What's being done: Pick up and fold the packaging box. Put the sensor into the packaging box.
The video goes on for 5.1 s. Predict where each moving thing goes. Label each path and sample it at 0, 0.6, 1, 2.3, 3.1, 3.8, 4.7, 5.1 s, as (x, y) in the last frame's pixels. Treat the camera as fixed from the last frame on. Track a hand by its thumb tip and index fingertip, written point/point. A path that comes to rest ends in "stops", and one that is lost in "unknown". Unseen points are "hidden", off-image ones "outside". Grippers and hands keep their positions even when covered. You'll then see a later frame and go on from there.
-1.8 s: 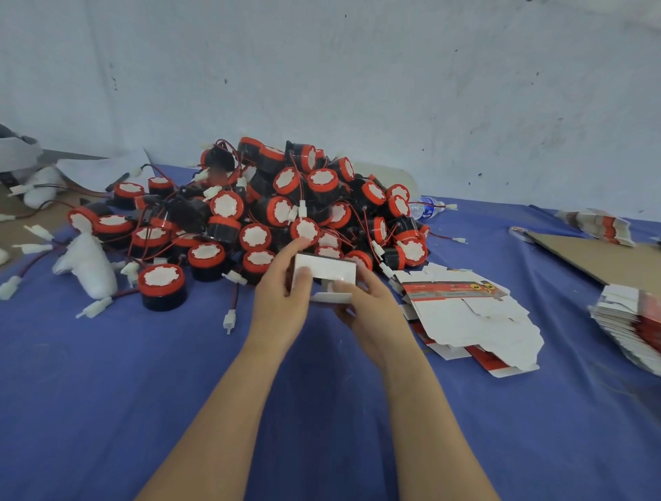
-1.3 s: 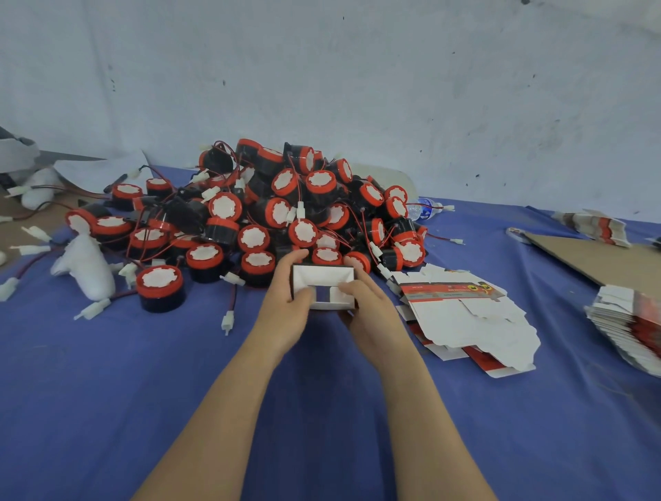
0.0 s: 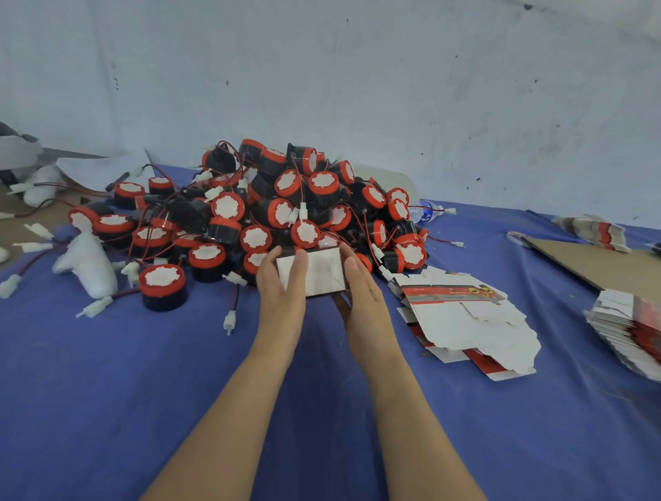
red and white packaging box: (312, 274) (316, 269) (307, 275) (70, 208) (290, 290) (302, 298) (308, 302) (329, 314)
red and black round sensor with wire: (163, 286) (163, 286) (163, 286) (143, 300) (308, 274) (327, 272) (302, 306) (312, 312)
left hand: (303, 251)/(280, 240) (292, 252)/(316, 259) (275, 250)/(314, 263) (23, 231)/(21, 222) (275, 270)/(291, 276) (290, 276)/(299, 287) (320, 293)/(292, 286) (324, 306)/(305, 291)
right hand: (338, 264)/(331, 244) (317, 270)/(323, 254) (279, 303)/(292, 315) (125, 318)/(137, 272) (276, 274)/(321, 253) (303, 271)/(340, 247) (334, 294)/(319, 280) (384, 239)/(386, 230)

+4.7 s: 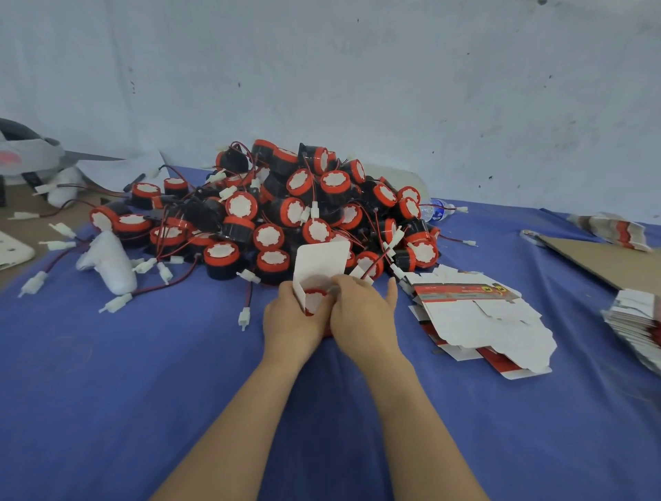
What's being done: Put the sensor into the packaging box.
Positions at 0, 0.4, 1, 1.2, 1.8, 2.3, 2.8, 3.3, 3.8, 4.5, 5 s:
red and white packaging box: (320, 300) (341, 311) (334, 306) (333, 305) (330, 300) (331, 297) (328, 295) (330, 298) (338, 305) (331, 299) (328, 299)
red and black round sensor with wire: (315, 303) (325, 309) (321, 307) (320, 305) (323, 303) (332, 307) (325, 304) stops
left hand: (332, 291)/(305, 284) (337, 303)/(318, 288) (336, 300)/(309, 291) (323, 288)/(311, 297) (326, 291)/(313, 293) (320, 293)/(313, 292) (341, 291)/(311, 291) (331, 294)/(313, 292) stops
right hand: (347, 291)/(332, 277) (396, 237)/(399, 228) (364, 277)/(346, 277) (365, 296)/(352, 306) (342, 289)/(349, 273) (359, 285)/(345, 261) (353, 291)/(343, 291) (338, 288)/(341, 293) (355, 297)/(377, 290) (353, 272)/(345, 257) (342, 288)/(344, 299)

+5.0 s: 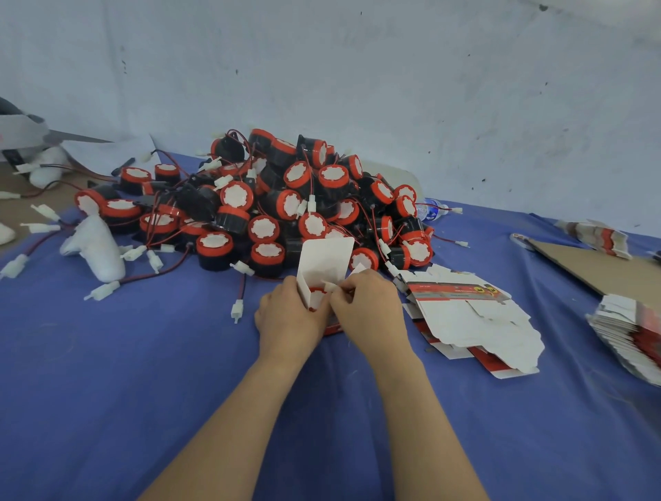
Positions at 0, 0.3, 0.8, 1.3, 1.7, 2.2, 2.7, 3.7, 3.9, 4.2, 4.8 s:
left hand: (330, 289)/(306, 289) (329, 290)/(308, 289) (326, 287)/(301, 270) (323, 290)/(307, 281) (332, 268)/(321, 265) (303, 285)/(302, 266) (294, 279)/(311, 276) (324, 289)/(327, 269) (325, 297)/(331, 271) (317, 293)/(330, 268) (311, 275)/(319, 267)
right hand: (337, 283)/(339, 294) (350, 278)/(344, 270) (333, 285)/(333, 315) (338, 286)/(337, 284) (344, 285)/(346, 308) (337, 282)/(334, 268) (341, 284)/(353, 257) (347, 292)/(344, 273) (349, 291)/(344, 274) (351, 290)/(341, 272) (343, 291)/(341, 278)

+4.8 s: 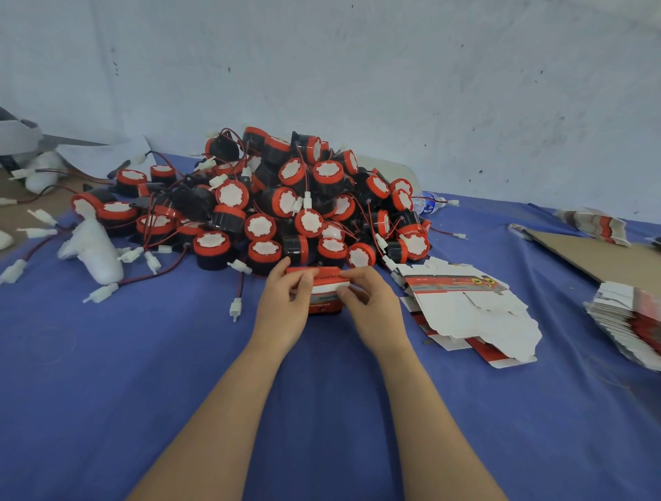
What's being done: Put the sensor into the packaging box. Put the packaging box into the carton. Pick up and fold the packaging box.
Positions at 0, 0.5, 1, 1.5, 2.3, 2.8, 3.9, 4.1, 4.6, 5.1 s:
red and white packaging box: (322, 289) (315, 288) (319, 276) outside hidden hidden hidden hidden hidden hidden
red and white packaging box: (466, 303) (466, 303) (466, 303) (466, 303) (479, 298) (459, 296) (332, 221) (333, 245) (341, 269) (334, 271)
left hand: (308, 271)/(316, 264) (301, 277)/(287, 259) (302, 266)/(289, 239) outside (456, 292)/(432, 281) (434, 287)/(435, 287) (330, 200)/(295, 203) (313, 261)/(296, 216) (317, 258)/(317, 239) (309, 267)/(293, 231)
right hand: (340, 286)/(338, 273) (341, 275)/(344, 274) (339, 274)/(338, 273) outside (522, 310)/(524, 306) (468, 298)/(484, 294) (363, 234)/(377, 214) (361, 251)/(348, 250) (361, 262)/(351, 263) (349, 270)/(343, 252)

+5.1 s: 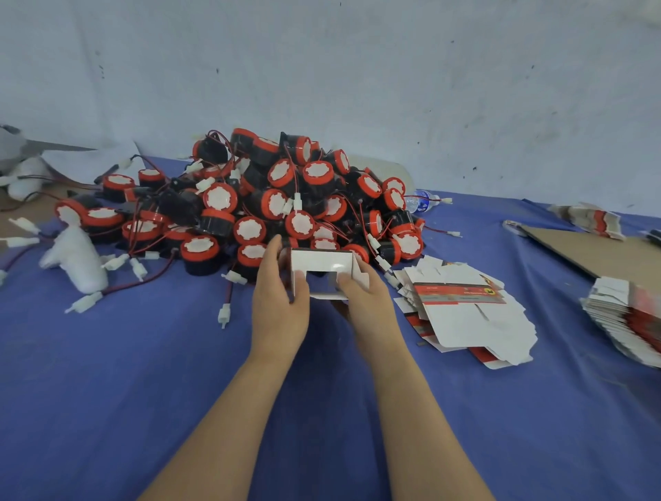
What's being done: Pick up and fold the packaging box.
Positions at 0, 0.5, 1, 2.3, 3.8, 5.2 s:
red and white packaging box: (324, 274) (299, 260) (338, 276) (320, 275) (327, 250) (198, 225)
left hand: (298, 271)/(281, 234) (275, 255)/(271, 220) (327, 274)/(324, 237) (312, 273)/(294, 236) (304, 258)/(310, 241) (195, 238)/(167, 236)
right hand: (340, 273)/(333, 255) (324, 261)/(325, 238) (342, 282)/(347, 253) (325, 277)/(344, 239) (326, 256)/(318, 246) (317, 252)/(315, 234)

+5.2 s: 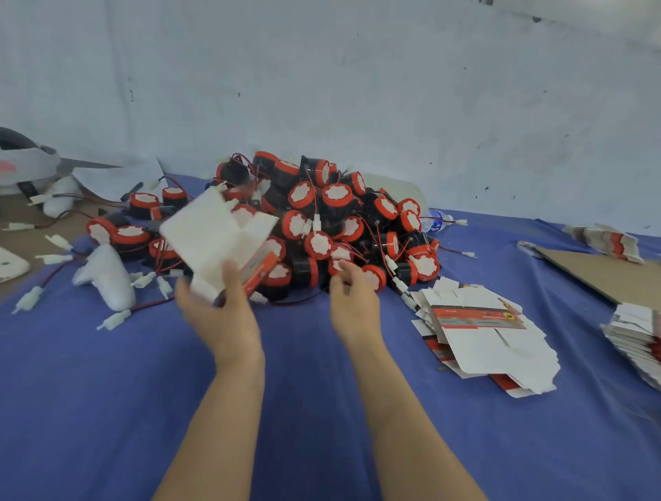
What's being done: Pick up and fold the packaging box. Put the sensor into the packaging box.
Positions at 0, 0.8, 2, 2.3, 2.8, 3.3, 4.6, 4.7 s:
red and white packaging box: (227, 248) (218, 254) (291, 254) (267, 244) (373, 321) (331, 303) (351, 320) (350, 319)
red and black round sensor with wire: hidden hidden (361, 277) (451, 268) (420, 252) (346, 293) (343, 322) (343, 321)
left hand: (224, 260)/(196, 257) (210, 273)/(184, 275) (278, 284)/(262, 263) (256, 276)/(233, 256) (344, 323)/(350, 297) (318, 305)/(306, 281) (340, 317)/(307, 272) (340, 317)/(306, 272)
right hand: (338, 274)/(335, 257) (255, 304)/(270, 264) (355, 262)/(351, 272) (463, 254)/(449, 255) (376, 253)/(432, 232) (329, 294)/(348, 271) (393, 279)/(405, 272) (394, 288)/(388, 279)

